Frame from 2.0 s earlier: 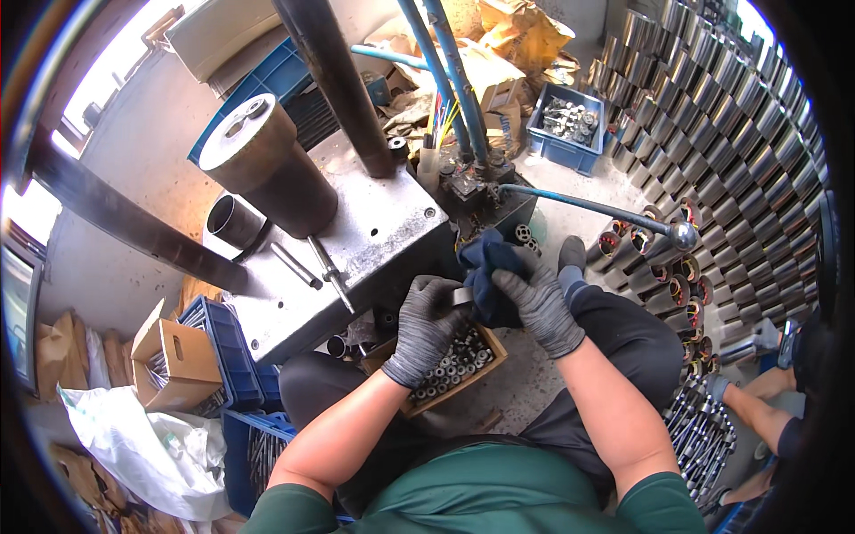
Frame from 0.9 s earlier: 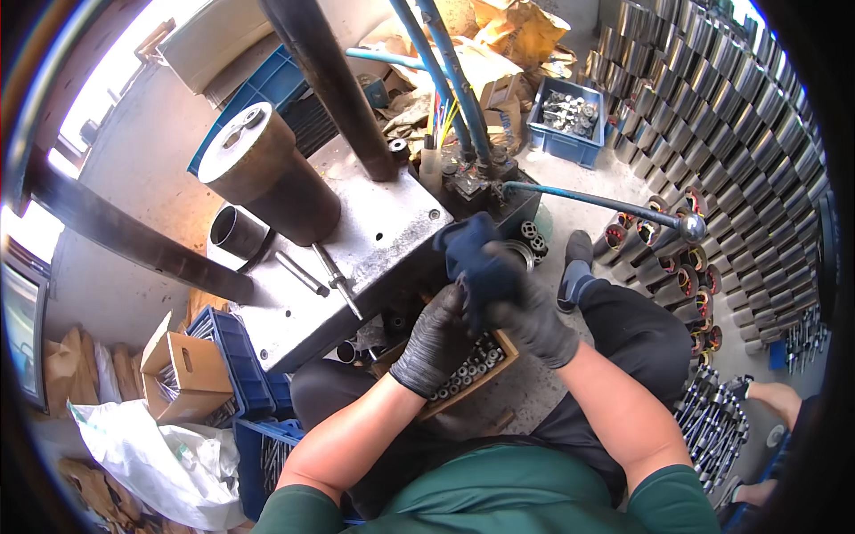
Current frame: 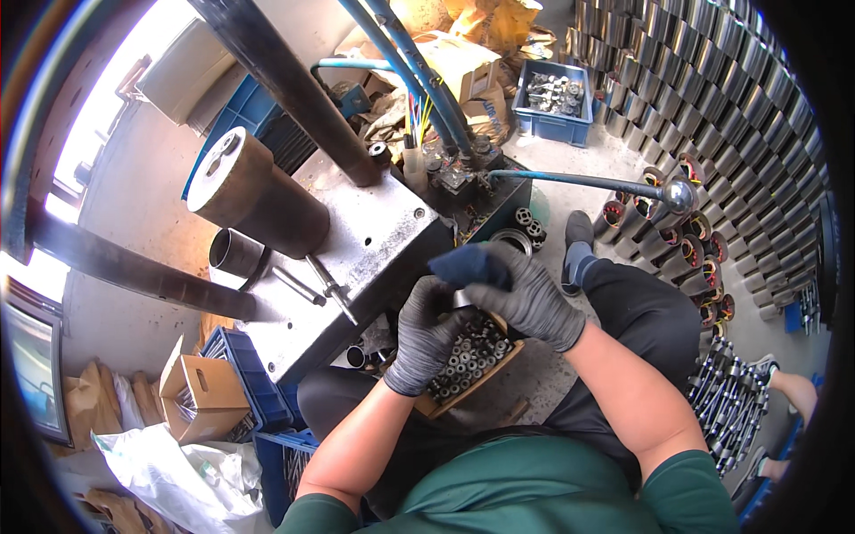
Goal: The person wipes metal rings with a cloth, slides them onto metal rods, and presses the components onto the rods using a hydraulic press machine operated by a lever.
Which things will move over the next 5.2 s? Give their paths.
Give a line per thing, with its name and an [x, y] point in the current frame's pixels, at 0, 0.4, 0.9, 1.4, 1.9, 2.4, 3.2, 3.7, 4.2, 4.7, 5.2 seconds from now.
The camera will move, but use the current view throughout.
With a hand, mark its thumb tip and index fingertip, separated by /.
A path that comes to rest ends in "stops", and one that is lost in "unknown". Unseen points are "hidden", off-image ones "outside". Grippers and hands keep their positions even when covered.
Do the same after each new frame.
dark blue cloth: [470, 268] [472, 267] [506, 252] [461, 291] [533, 232] [501, 258] hidden hidden hidden hidden hidden
thick metal ring with holes: [462, 298] [453, 296] [436, 282] [465, 297] [497, 315] [449, 297] hidden hidden hidden hidden hidden
left hand: [472, 310]/[456, 292] [465, 304]/[448, 285] [413, 287]/[438, 270] [463, 291]/[481, 290] [495, 327]/[491, 293] [465, 319]/[439, 276] [184, 184]/[180, 174] unknown
right hand: [474, 284]/[475, 252] [482, 279]/[475, 249] [502, 252]/[510, 218] [464, 313]/[461, 260] [528, 220]/[534, 194] [494, 239]/[494, 223] [428, 305]/[429, 289] [421, 310]/[445, 307] [424, 312]/[445, 301] [426, 314]/[447, 302] [441, 319]/[457, 300]

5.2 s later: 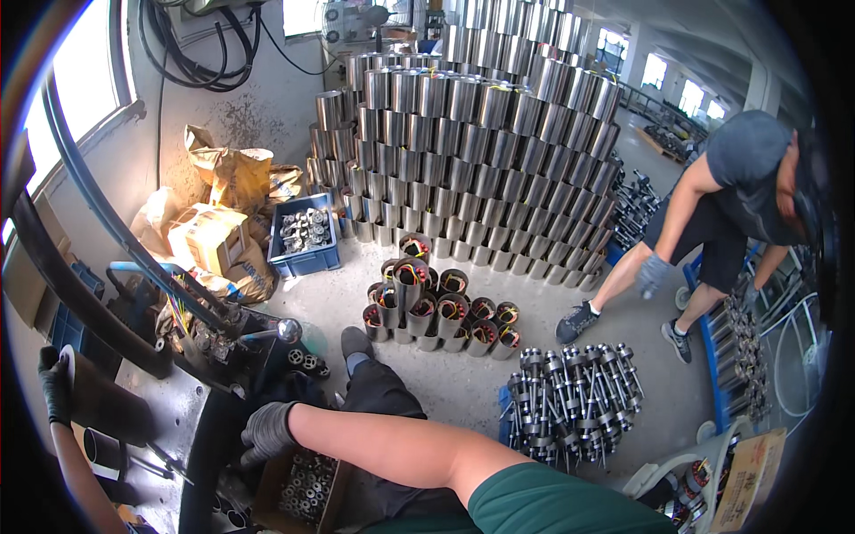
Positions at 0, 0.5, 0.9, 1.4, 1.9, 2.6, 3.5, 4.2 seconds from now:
thick metal ring with holes: hidden hidden [47, 346] [74, 362] [66, 363] [62, 375] stops
stepped metal rod: [170, 462] [170, 462] [170, 462] [170, 462] [170, 462] [149, 466] [203, 433] [201, 433]
left hand: [61, 353]/[58, 351] [66, 349]/[63, 347] [53, 346]/[53, 338] [61, 350]/[59, 340] [51, 354]/[46, 341] [190, 464]/[183, 458] [214, 432]/[218, 419] [200, 432]/[206, 423]
right hand: [250, 463]/[262, 445] [259, 464]/[266, 447] [280, 458]/[279, 439] [278, 461]/[277, 440] [269, 448]/[270, 427] [279, 458]/[272, 439] [225, 435]/[230, 433] [231, 437]/[226, 429]

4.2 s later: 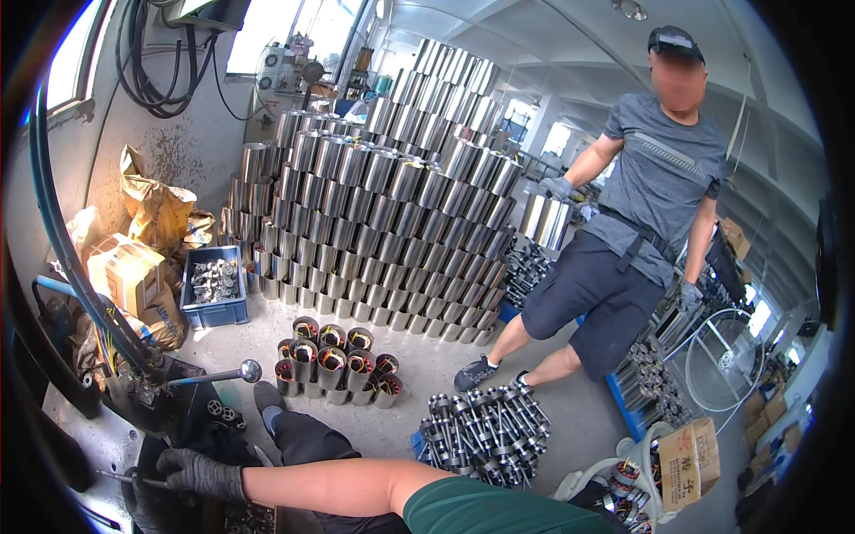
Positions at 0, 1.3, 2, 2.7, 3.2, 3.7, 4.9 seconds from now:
stepped metal rod: [139, 481] [144, 475] [161, 494] [154, 527] [153, 528] [149, 522] [177, 531]
left hand: [136, 479]/[139, 470] [137, 480]/[141, 458] [162, 493]/[149, 480] [150, 525]/[149, 514] [161, 522]/[149, 517] [150, 516]/[146, 516] [177, 522]/[179, 520]
right hand: [169, 486]/[161, 478] [165, 469]/[163, 468] [173, 492]/[188, 503] [221, 529]/[215, 521] [231, 525]/[224, 514] [152, 507]/[139, 504] [195, 500]/[183, 495]

